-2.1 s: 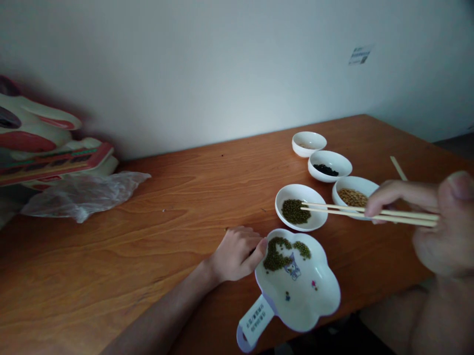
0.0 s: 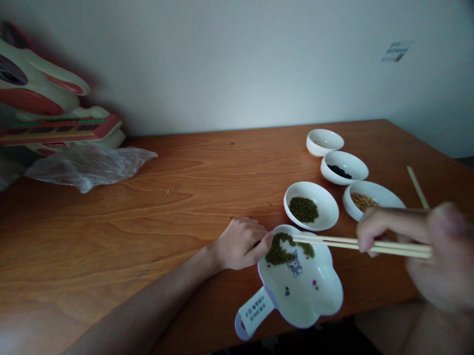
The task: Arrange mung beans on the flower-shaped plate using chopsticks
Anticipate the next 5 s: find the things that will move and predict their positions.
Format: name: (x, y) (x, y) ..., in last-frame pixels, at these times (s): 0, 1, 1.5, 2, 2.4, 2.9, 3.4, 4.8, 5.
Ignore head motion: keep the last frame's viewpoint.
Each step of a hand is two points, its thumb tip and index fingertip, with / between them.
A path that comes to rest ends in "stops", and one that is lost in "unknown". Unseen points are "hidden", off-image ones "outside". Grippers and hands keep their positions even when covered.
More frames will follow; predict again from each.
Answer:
pair of wooden chopsticks: hidden (356, 247) (366, 247) (396, 224) (361, 249) (367, 248) (356, 250) (462, 227) outside

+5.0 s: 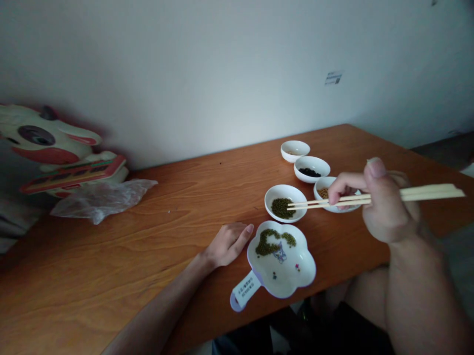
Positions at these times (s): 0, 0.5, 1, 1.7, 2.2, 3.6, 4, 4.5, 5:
pair of wooden chopsticks: (367, 199) (356, 230) (333, 215) (318, 222) (306, 227) (330, 228) (339, 224) (340, 228) (333, 227)
left hand: (253, 229)/(245, 246) (249, 285)/(231, 285) (251, 250)/(242, 259) (241, 252)/(235, 256) (244, 258)/(233, 262) (242, 260)/(233, 264) (246, 282)/(235, 268) (247, 274)/(236, 267) (246, 275)/(236, 268)
right hand: (371, 164)/(334, 206) (340, 203)/(327, 235) (319, 195)/(313, 226) (300, 209)/(303, 231) (290, 214)/(289, 236) (315, 212)/(313, 237) (354, 196)/(335, 231) (328, 210)/(324, 238) (319, 209)/(317, 237)

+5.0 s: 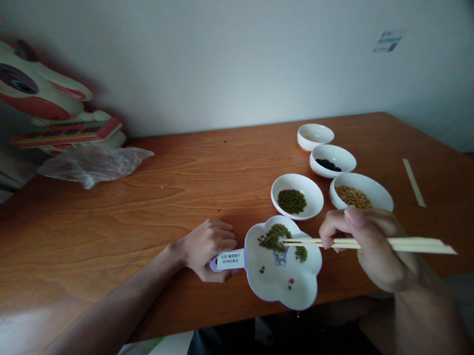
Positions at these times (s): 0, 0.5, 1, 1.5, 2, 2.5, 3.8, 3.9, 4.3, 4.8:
pair of wooden chopsticks: (361, 244) (396, 217) (365, 244) (353, 240) (369, 244) (365, 246) (357, 246) stops
right hand: (346, 215)/(331, 249) (472, 189)/(383, 218) (358, 211)/(331, 248) (340, 210)/(326, 246) (357, 211)/(338, 250) (348, 218)/(336, 255) (339, 221)/(329, 252) (342, 221)/(330, 253) (344, 219)/(331, 251) (342, 217)/(327, 247)

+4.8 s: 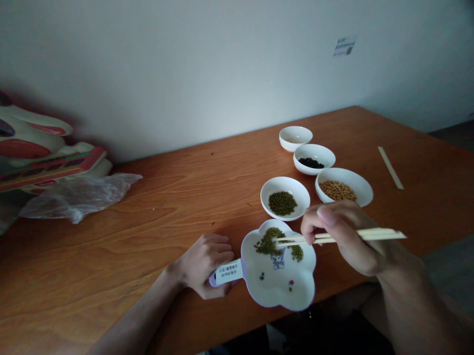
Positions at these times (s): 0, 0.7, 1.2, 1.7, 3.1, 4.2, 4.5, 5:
pair of wooden chopsticks: (335, 238) (336, 237) (333, 236) (333, 234) (365, 230) (333, 231) (330, 229) (351, 227)
right hand: (318, 215)/(314, 245) (320, 213)/(316, 247) (318, 214)/(313, 246) (317, 214)/(313, 244) (371, 195)/(337, 239) (325, 208)/(315, 240) (323, 207)/(314, 237) (368, 195)/(332, 235)

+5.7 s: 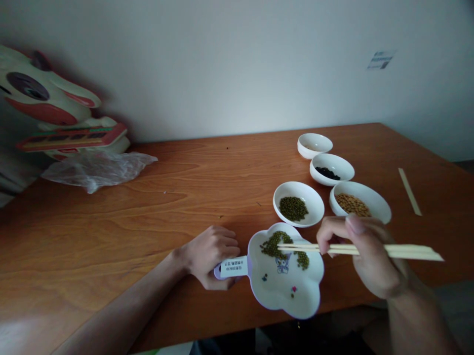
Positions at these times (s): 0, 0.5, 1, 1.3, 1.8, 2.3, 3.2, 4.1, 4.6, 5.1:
pair of wooden chopsticks: (353, 249) (351, 250) (344, 249) (346, 250) (350, 247) (345, 248) (355, 249) (381, 249) (373, 254) (355, 251)
right hand: (347, 220)/(326, 256) (344, 222)/(327, 257) (336, 224)/(320, 258) (342, 224)/(322, 259) (341, 217)/(324, 254) (336, 225)/(320, 255) (347, 225)/(328, 253) (411, 216)/(359, 253) (382, 222)/(342, 256) (344, 222)/(327, 255)

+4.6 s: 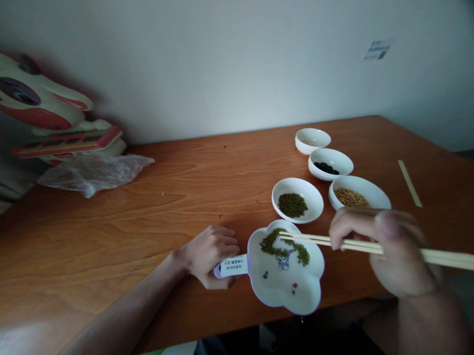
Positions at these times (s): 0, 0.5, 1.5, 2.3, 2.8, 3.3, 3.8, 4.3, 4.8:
pair of wooden chopsticks: (372, 248) (355, 245) (370, 243) (340, 249) (346, 244) (343, 244) (359, 248) (343, 247) (338, 244)
right hand: (381, 215)/(341, 251) (342, 217)/(326, 250) (386, 210)/(344, 248) (329, 225)/(317, 257) (343, 220)/(320, 251) (336, 220)/(320, 252) (367, 220)/(330, 255) (338, 221)/(320, 253) (332, 222)/(315, 251)

